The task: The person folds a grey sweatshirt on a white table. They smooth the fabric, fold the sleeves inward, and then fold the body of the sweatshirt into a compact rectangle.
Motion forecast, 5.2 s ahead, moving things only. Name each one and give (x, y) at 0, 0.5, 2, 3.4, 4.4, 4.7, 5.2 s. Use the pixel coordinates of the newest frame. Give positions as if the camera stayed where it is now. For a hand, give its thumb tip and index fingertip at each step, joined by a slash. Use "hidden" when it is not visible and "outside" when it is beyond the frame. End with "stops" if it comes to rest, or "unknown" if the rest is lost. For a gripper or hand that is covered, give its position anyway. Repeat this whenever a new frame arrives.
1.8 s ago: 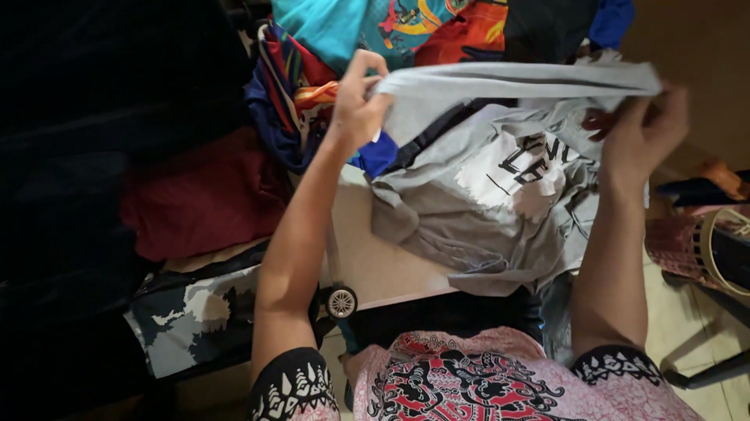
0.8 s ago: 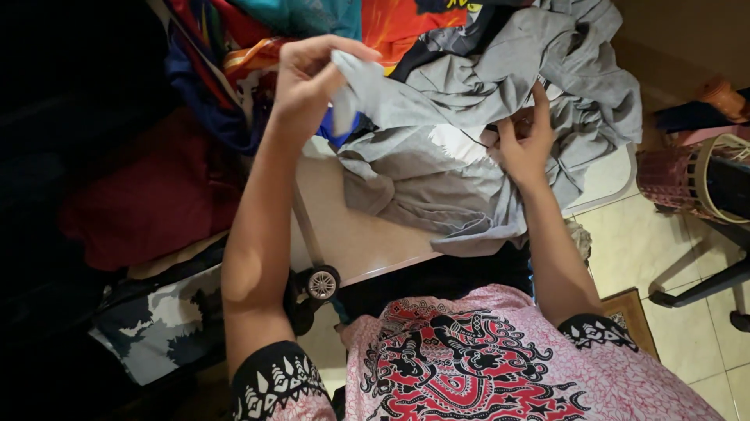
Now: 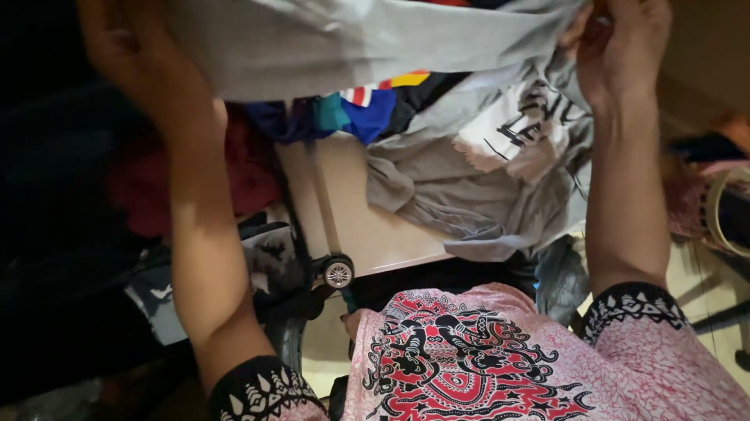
grey hooded sweatshirt with white print: (498, 129) (498, 121) (509, 149) (510, 118) (502, 122) (514, 122) (504, 119)
left hand: outside (132, 54)/(137, 49) (269, 168)/(253, 139) (156, 103)/(150, 103) (229, 116)/(230, 117) (427, 210)/(434, 202) (445, 235)/(461, 218)
right hand: outside (514, 42)/(521, 23) (481, 119)/(486, 98) outside (523, 49)/(535, 19) (547, 175)/(559, 172) (537, 213)/(553, 212)

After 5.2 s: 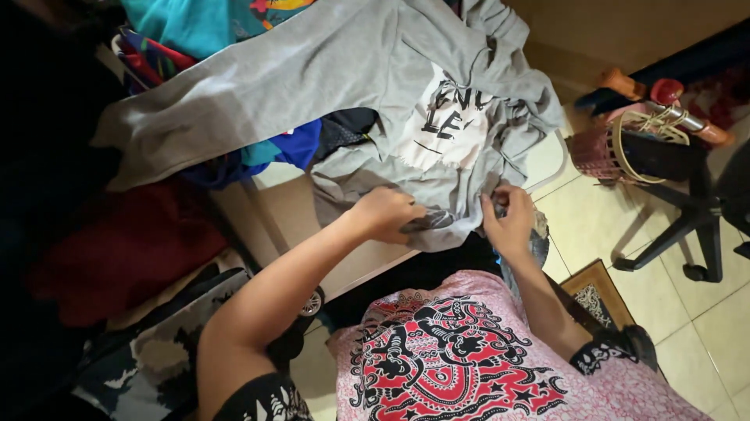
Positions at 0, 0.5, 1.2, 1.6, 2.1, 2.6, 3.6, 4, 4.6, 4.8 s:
left hand: (406, 240)/(416, 220) (403, 239)/(407, 228) (404, 260)/(409, 227) (401, 244)/(400, 236) (383, 249)/(370, 229) (325, 188)/(318, 181) (338, 177)/(352, 136) (329, 176)/(348, 156) (302, 163)/(310, 162) (306, 163)/(304, 162)
right hand: (484, 198)/(498, 193) (486, 203)/(503, 195) (484, 215)/(504, 198) (504, 209)/(510, 188) (526, 192)/(544, 168) (526, 179)/(542, 143) (441, 257)/(414, 224) (417, 269)/(406, 259) (394, 270)/(380, 263) (393, 286)/(384, 279)

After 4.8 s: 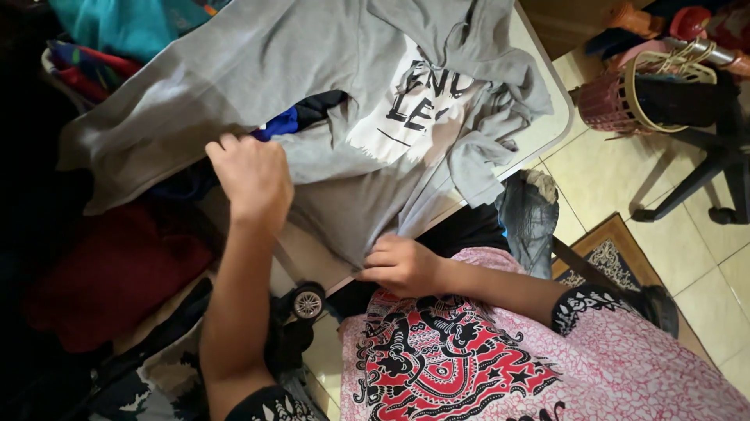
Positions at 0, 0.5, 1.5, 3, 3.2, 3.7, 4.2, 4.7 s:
grey hooded sweatshirt with white print: (393, 108) (396, 108) (365, 99) (364, 121) (369, 120) (366, 120) (361, 109) (359, 118)
left hand: (271, 165)/(269, 165) (424, 216)/(428, 203) (439, 242)/(442, 211) (257, 91)/(265, 85) (269, 97)/(251, 67) (236, 124)/(254, 84) (216, 59)/(218, 88) (185, 61)/(235, 81)
right hand: (378, 276)/(365, 271) (514, 161)/(529, 160) (531, 158)/(533, 165) (588, 18)/(589, 7) (587, 24)/(586, 10) (571, 32)/(564, 18) (573, 38)/(572, 40) (570, 44)/(568, 39)

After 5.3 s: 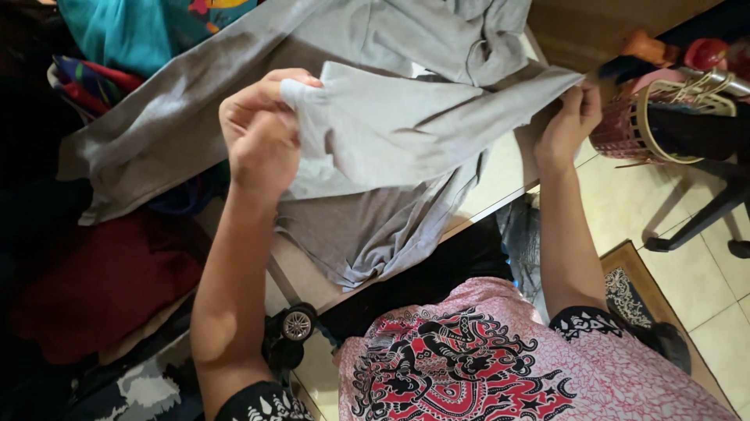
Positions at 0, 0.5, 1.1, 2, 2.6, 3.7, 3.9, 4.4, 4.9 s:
grey hooded sweatshirt with white print: (398, 129) (418, 116) (412, 108) (427, 90) (400, 107) (391, 107) (390, 102) (396, 104) (403, 108)
left hand: (283, 112)/(303, 99) (247, 103)/(251, 66) (310, 165)/(308, 134) (314, 143)/(323, 146) (312, 121)/(316, 111) (278, 95)/(292, 85) (288, 94)/(302, 93) (299, 96)/(313, 90) (305, 95)/(319, 90)
right hand: (576, 84)/(568, 82) (648, 20)/(639, 20) (554, 28)/(551, 46) outside (556, 70)/(548, 63) (561, 46)/(574, 28) (546, 76)/(555, 73) (472, 158)/(492, 137) (466, 154)/(479, 135)

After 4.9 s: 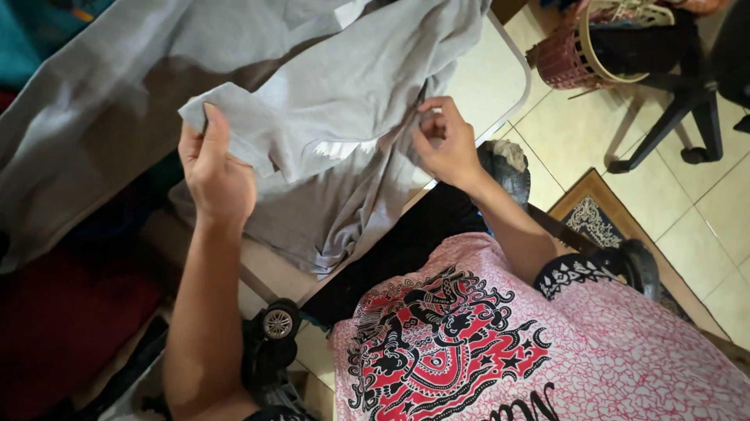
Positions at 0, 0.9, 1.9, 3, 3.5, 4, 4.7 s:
grey hooded sweatshirt with white print: (334, 99) (334, 99) (326, 104) (324, 113) (337, 104) stops
left hand: (212, 112)/(227, 103) (203, 116)/(219, 102) (275, 179)/(301, 179) (269, 165)/(276, 168) (270, 161)/(284, 159) (285, 169)/(262, 159) (282, 160)/(299, 151)
right hand: (416, 132)/(426, 108) (422, 170)/(432, 135) (461, 96)/(470, 63) (498, 14)/outside outside outside (461, 70)/(464, 48)

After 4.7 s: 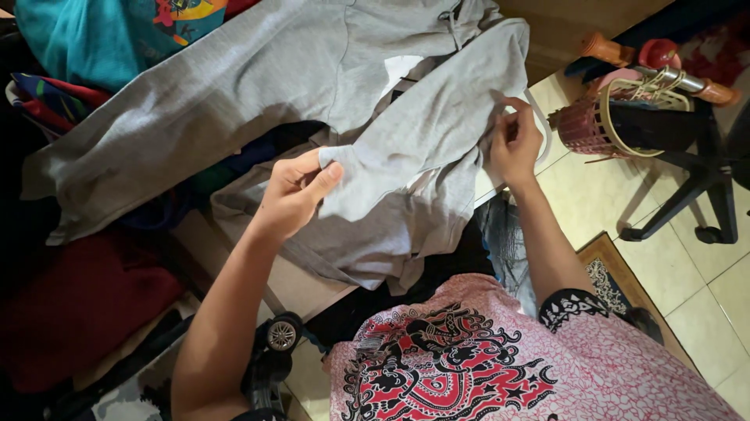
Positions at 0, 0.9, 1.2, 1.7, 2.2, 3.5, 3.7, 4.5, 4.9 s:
grey hooded sweatshirt with white print: (389, 131) (374, 131) (373, 131) (367, 133) (367, 141) (401, 161) (402, 164) (403, 152) (400, 162)
left hand: (340, 170)/(354, 165) (351, 161)/(353, 160) (312, 129)/(302, 121) (219, 123)/(211, 126) (271, 118)/(226, 99) (267, 138)/(267, 102) (304, 129)/(313, 112) (401, 182)/(411, 170) (397, 178)/(396, 162)
right hand: (499, 118)/(505, 100) (371, 177)/(375, 164) (374, 160)/(375, 157) (378, 161)/(387, 131) (299, 141)/(298, 108) (456, 148)/(486, 124) (482, 144)/(503, 126) (434, 164)/(429, 176) (419, 172)/(407, 173)

